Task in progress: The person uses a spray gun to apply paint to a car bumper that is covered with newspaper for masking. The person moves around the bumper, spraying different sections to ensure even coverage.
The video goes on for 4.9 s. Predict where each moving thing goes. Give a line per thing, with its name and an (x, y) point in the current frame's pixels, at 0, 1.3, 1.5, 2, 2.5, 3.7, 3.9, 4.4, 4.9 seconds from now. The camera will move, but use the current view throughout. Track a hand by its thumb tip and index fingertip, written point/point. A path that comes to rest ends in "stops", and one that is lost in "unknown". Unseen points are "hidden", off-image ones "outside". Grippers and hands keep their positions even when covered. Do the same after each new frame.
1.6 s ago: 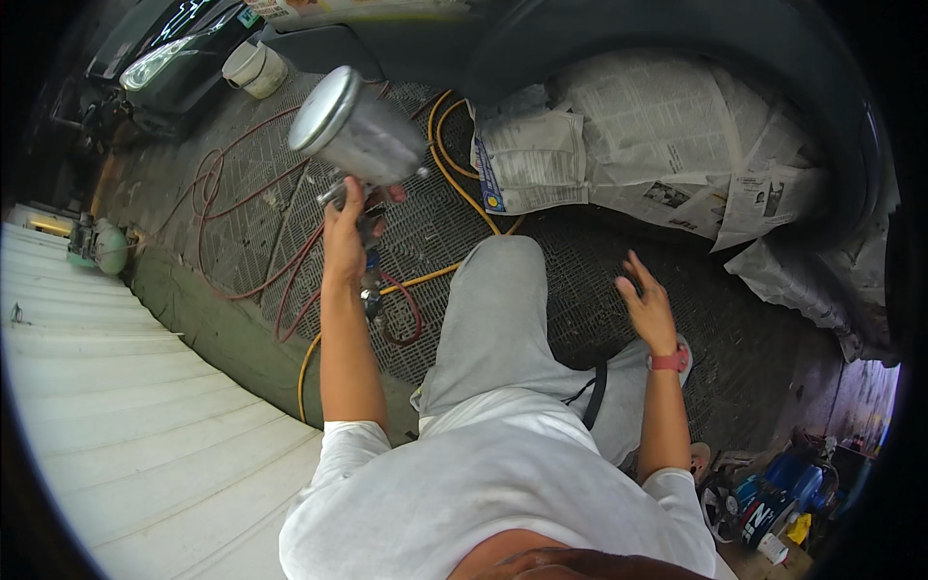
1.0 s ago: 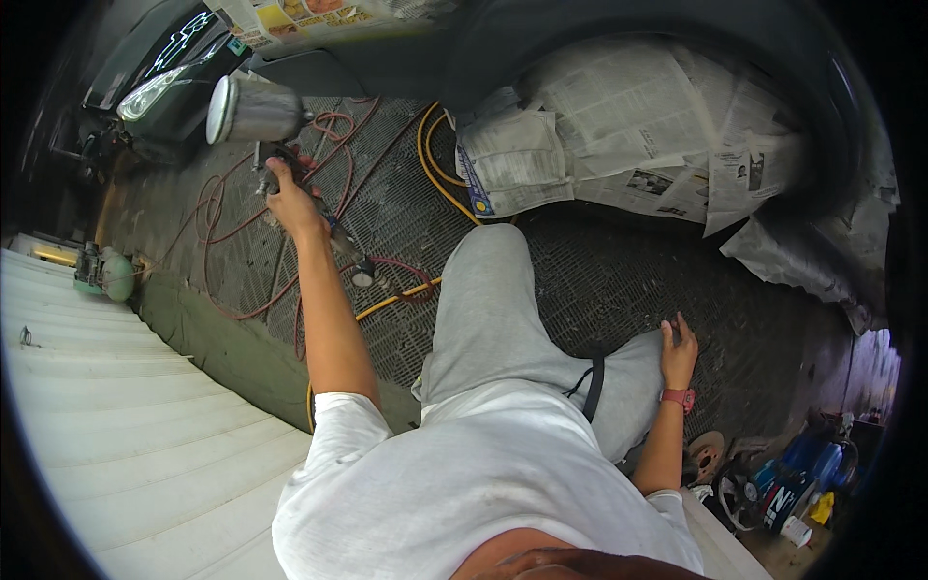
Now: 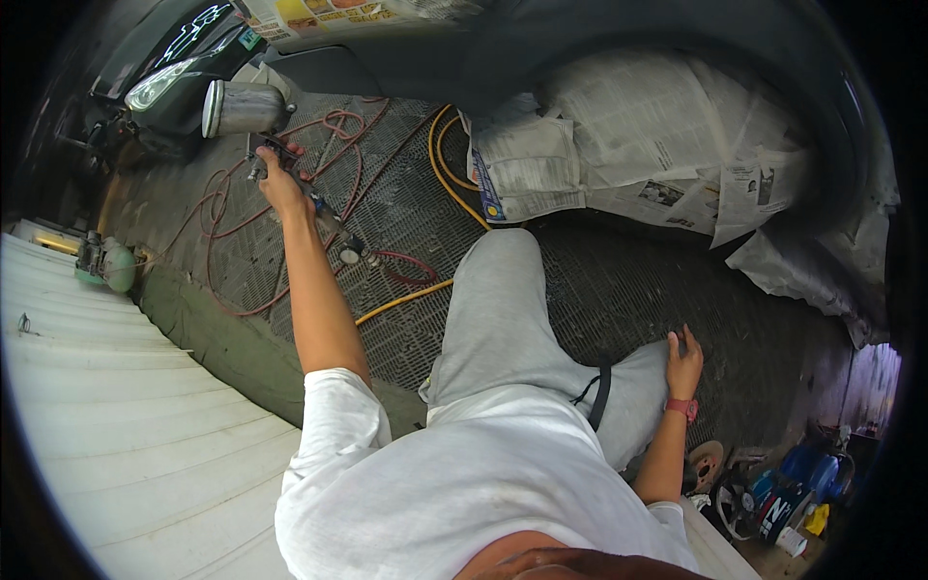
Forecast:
silver spray gun with paint cup: (258, 130) (291, 173) (352, 180) (295, 165) (320, 166) (326, 160) (283, 151) (359, 126) (649, 164)
left hand: (259, 146)/(282, 140) (295, 184)/(316, 179) (352, 190)/(369, 188) (297, 175)/(319, 168) (324, 175)/(347, 167) (329, 174)/(355, 171) (289, 166)/(314, 160) (359, 145)/(387, 150) (629, 230)/(609, 149)
right hand: (672, 335)/(687, 325) (670, 331)/(686, 323) (670, 331)/(686, 324) (675, 339)/(690, 330) (679, 341)/(693, 334) (676, 331)/(688, 325) (675, 331)/(688, 324) (676, 331)/(688, 324) (574, 267)/(638, 192)

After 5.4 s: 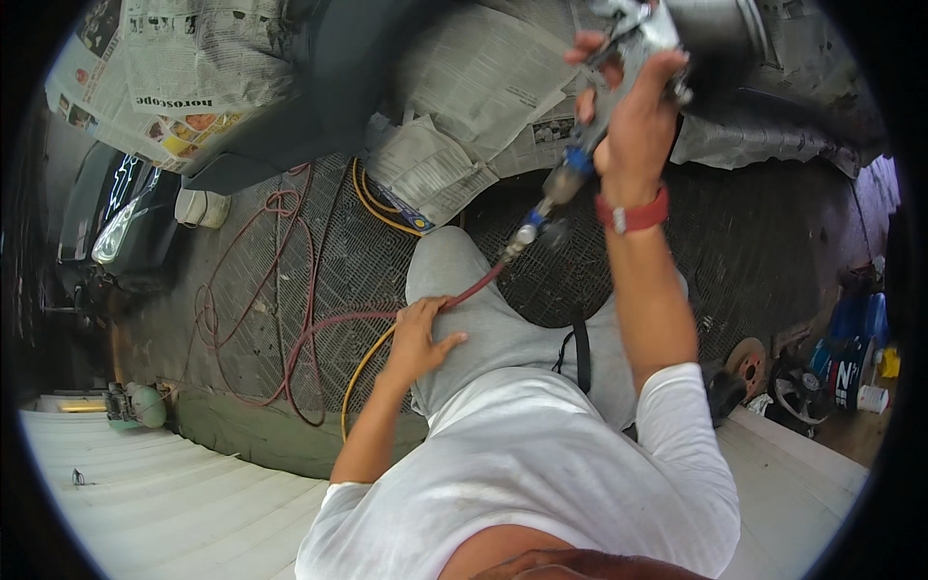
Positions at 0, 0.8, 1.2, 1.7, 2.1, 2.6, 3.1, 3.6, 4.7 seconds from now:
silver spray gun with paint cup: (652, 41) (434, 167) (641, 68) (722, 148) (704, 141) (739, 154) (747, 168) (717, 150) (743, 200)
red air hose: (389, 315) (406, 271) (370, 217) (391, 220) (396, 234) (407, 227) (419, 209) (452, 209) (488, 197)
left hand: (465, 336)/(449, 297) (403, 277)/(390, 275) (359, 254)/(341, 253) (371, 257)/(352, 257) (389, 260)/(369, 259) (410, 259)/(391, 261) (442, 244)/(420, 236) (526, 183)/(502, 179) (548, 181)/(527, 170)
right hand: (687, 56)/(607, 23) (454, 201)/(438, 164) (620, 93)/(632, 59) (722, 149)/(701, 140) (700, 142)/(684, 135) (733, 159)/(708, 148) (747, 169)/(725, 157) (717, 154)/(697, 149) (788, 147)/(764, 147)

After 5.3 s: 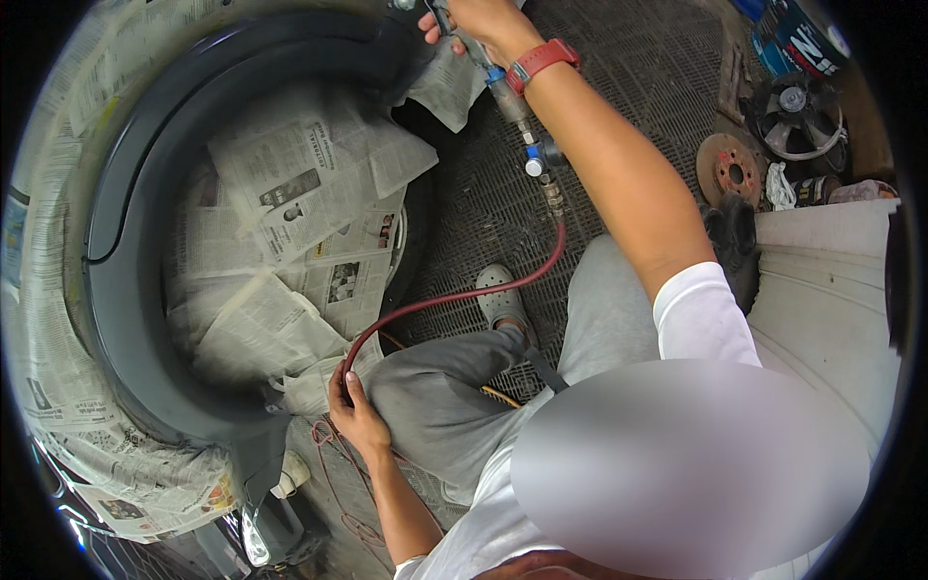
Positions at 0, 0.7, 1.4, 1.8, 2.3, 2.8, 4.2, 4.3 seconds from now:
silver spray gun with paint cup: (452, 23) (437, 4) (299, 2) outside (140, 110) (148, 88) (290, 49) (321, 37)
red air hose: (413, 307) (411, 311) (403, 295) (416, 293) (400, 286) (402, 288) (383, 304) (385, 305)
right hand: outside/(423, 2) outside/(416, 3) outside outside unknown

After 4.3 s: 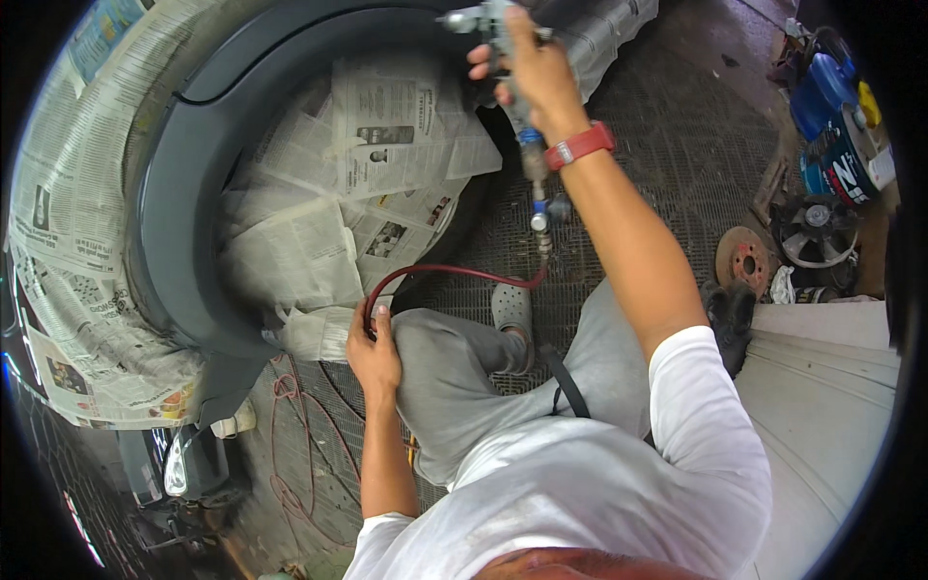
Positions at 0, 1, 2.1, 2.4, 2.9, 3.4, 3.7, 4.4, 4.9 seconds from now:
silver spray gun with paint cup: (493, 23) (527, 111) (254, 222) (223, 2) (76, 252) outside outside outside outside
red air hose: (428, 268) (420, 260) (389, 425) (403, 474) (395, 520) (409, 491) (404, 453) (359, 367) (440, 405)
left hand: (383, 307)/(363, 301) (408, 281)/(387, 268) (367, 463)/(367, 457) (354, 521)/(360, 514) (357, 566)/(365, 559) (350, 546)/(365, 551) (337, 511)/(351, 511) (270, 421)/(287, 428) (344, 468)/(356, 466)
right hand: (505, 11)/(475, 33) (505, 134)/(520, 119) (255, 293)/(259, 230) (162, 87)/(228, 45) (62, 305)/(94, 274) outside/(215, 7) outside outside outside

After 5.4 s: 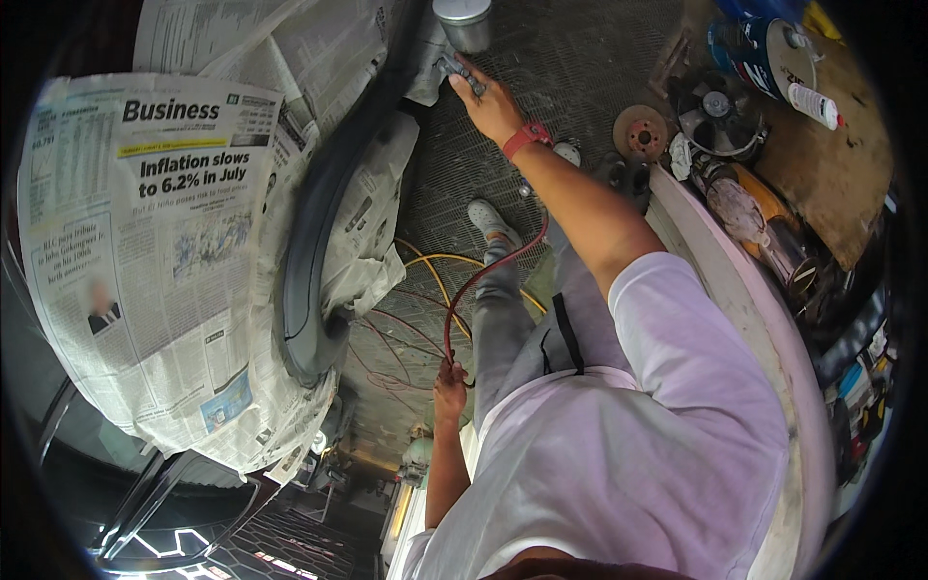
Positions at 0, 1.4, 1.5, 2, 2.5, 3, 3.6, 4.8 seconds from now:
silver spray gun with paint cup: (458, 52) outside outside hidden hidden outside outside (471, 79)
red air hose: (464, 287) (458, 171) (470, 144) (543, 55) (558, 70) (526, 185) (530, 157) (527, 137)
left hand: (455, 363)/(450, 353) (440, 236)/(441, 235) (456, 215)/(455, 216) (542, 120)/(531, 128) (552, 119)/(544, 124) (513, 226)/(509, 230) (563, 203)/(511, 203) (569, 179)/(518, 148)
right hand: (453, 76)/(455, 61) outside outside unknown

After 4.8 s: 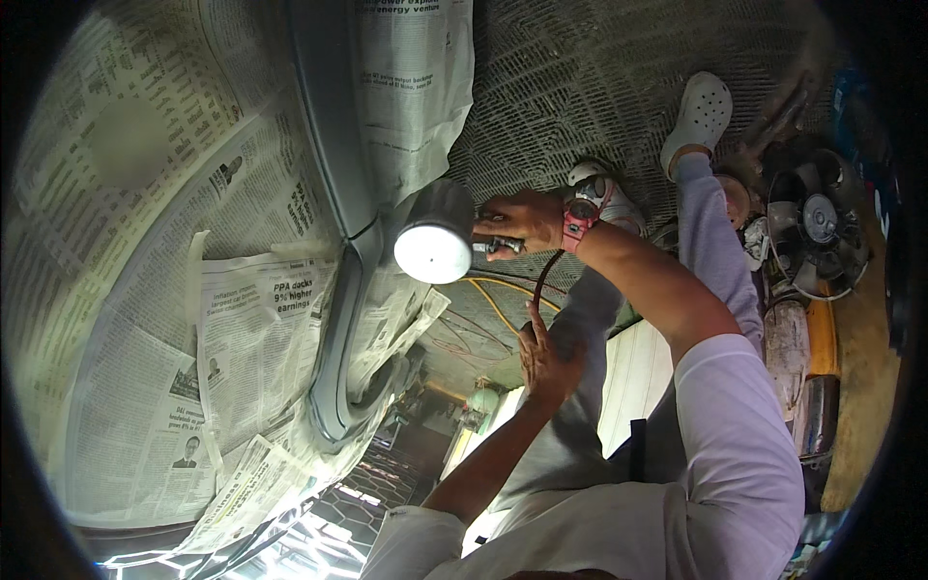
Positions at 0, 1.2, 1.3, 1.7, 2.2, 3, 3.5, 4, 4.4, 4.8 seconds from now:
silver spray gun with paint cup: (455, 238) outside (442, 58) outside hidden outside (370, 240) (475, 162) (456, 174) hidden
red air hose: (542, 278) (519, 217) (518, 227) (521, 201) (547, 192) (550, 242) (541, 297) (533, 270) (548, 268) (551, 186)
left hand: (580, 343)/(525, 305) (565, 310)/(508, 264) (565, 311)/(507, 264) (570, 308)/(516, 264) (585, 317)/(538, 266) (588, 330)/(548, 283) (588, 336)/(550, 295) (589, 337)/(553, 298) (590, 333)/(553, 292) (605, 308)/(554, 258)
right hand: (491, 259)/(463, 230) (496, 35)/(466, 29) (482, 96)/(456, 88) outside unknown

